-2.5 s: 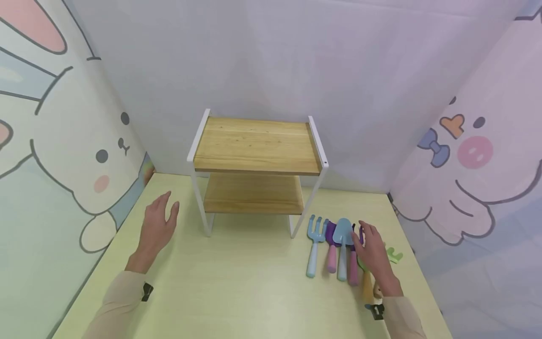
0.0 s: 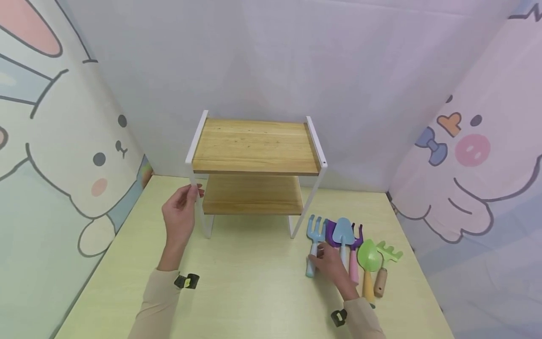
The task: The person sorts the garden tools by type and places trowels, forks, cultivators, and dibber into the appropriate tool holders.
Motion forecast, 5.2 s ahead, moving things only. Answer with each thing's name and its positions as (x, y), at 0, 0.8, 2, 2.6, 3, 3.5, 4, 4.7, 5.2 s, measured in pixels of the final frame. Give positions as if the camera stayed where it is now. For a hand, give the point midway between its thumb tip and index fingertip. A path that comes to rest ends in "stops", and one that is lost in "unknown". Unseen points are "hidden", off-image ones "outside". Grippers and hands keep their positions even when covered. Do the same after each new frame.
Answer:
light blue garden fork: (314, 243) (315, 246) (326, 242) (328, 238) (327, 235) (326, 232) (321, 222) (304, 204) (294, 187)
right hand: (315, 257) (316, 260) (326, 260) (328, 257) (327, 255) (326, 253) (321, 243) (306, 226) (296, 209)

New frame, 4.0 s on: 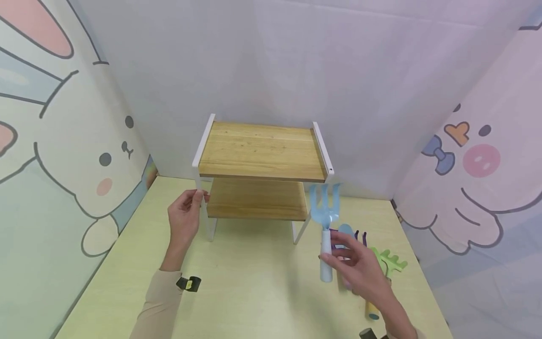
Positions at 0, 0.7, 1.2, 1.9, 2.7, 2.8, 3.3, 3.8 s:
light blue garden fork: (326, 229) (310, 211) (300, 194) (290, 171) (277, 157) (275, 155) (262, 154) (250, 149)
right hand: (326, 250) (312, 233) (301, 216) (293, 190) (278, 168) (275, 166) (260, 163) (247, 157)

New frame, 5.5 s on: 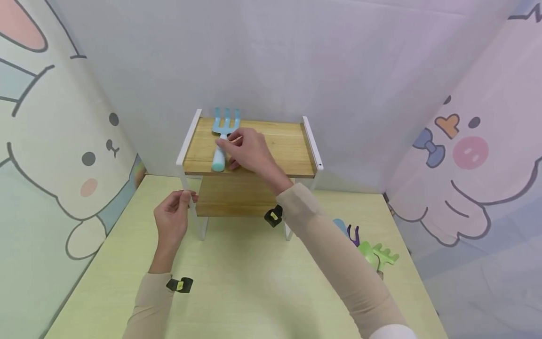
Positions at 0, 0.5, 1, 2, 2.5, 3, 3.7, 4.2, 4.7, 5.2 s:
right hand: (219, 142) (222, 149) (227, 160) (247, 190) (258, 202) (268, 215) (279, 232) (289, 244) (302, 251) (317, 253)

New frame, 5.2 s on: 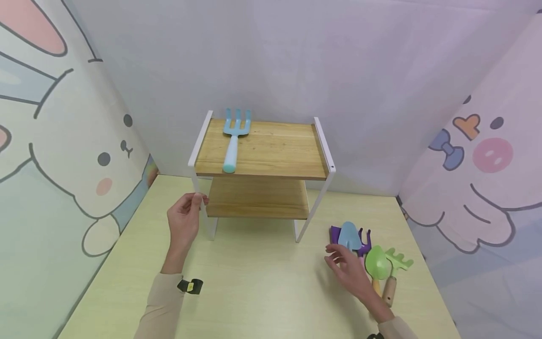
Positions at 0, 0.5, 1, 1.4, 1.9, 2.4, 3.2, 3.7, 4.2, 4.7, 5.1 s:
purple shovel with pink handle: (336, 240) (336, 240) (336, 240) (334, 251) (331, 252) (331, 252) (328, 251) (327, 254) (327, 255) (330, 255) (324, 251)
right hand: (327, 257) (339, 258) (345, 264) (344, 268) (340, 271) (338, 268) (338, 266) (339, 270) (339, 273) stops

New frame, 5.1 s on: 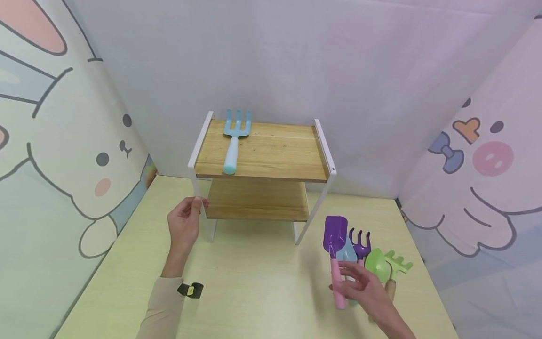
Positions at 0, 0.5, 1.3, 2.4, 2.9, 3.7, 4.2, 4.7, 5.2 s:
purple shovel with pink handle: (335, 259) (326, 257) (308, 248) (290, 226) (284, 216) (271, 202) (265, 195) (257, 190) (249, 188)
right hand: (340, 279) (329, 277) (312, 268) (292, 245) (284, 234) (270, 217) (264, 209) (255, 201) (245, 197)

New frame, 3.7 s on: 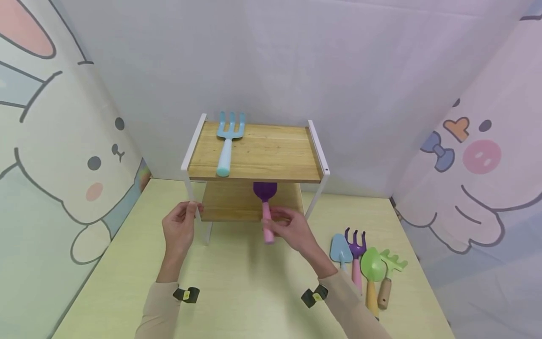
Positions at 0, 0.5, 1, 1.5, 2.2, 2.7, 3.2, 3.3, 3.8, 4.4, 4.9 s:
purple shovel with pink handle: (266, 203) (260, 197) (252, 192) (243, 190) (235, 189) stops
right hand: (265, 219) (259, 210) (250, 203) (240, 199) (230, 198) (227, 196) (223, 199) (224, 198) (230, 194) (239, 198) (245, 202)

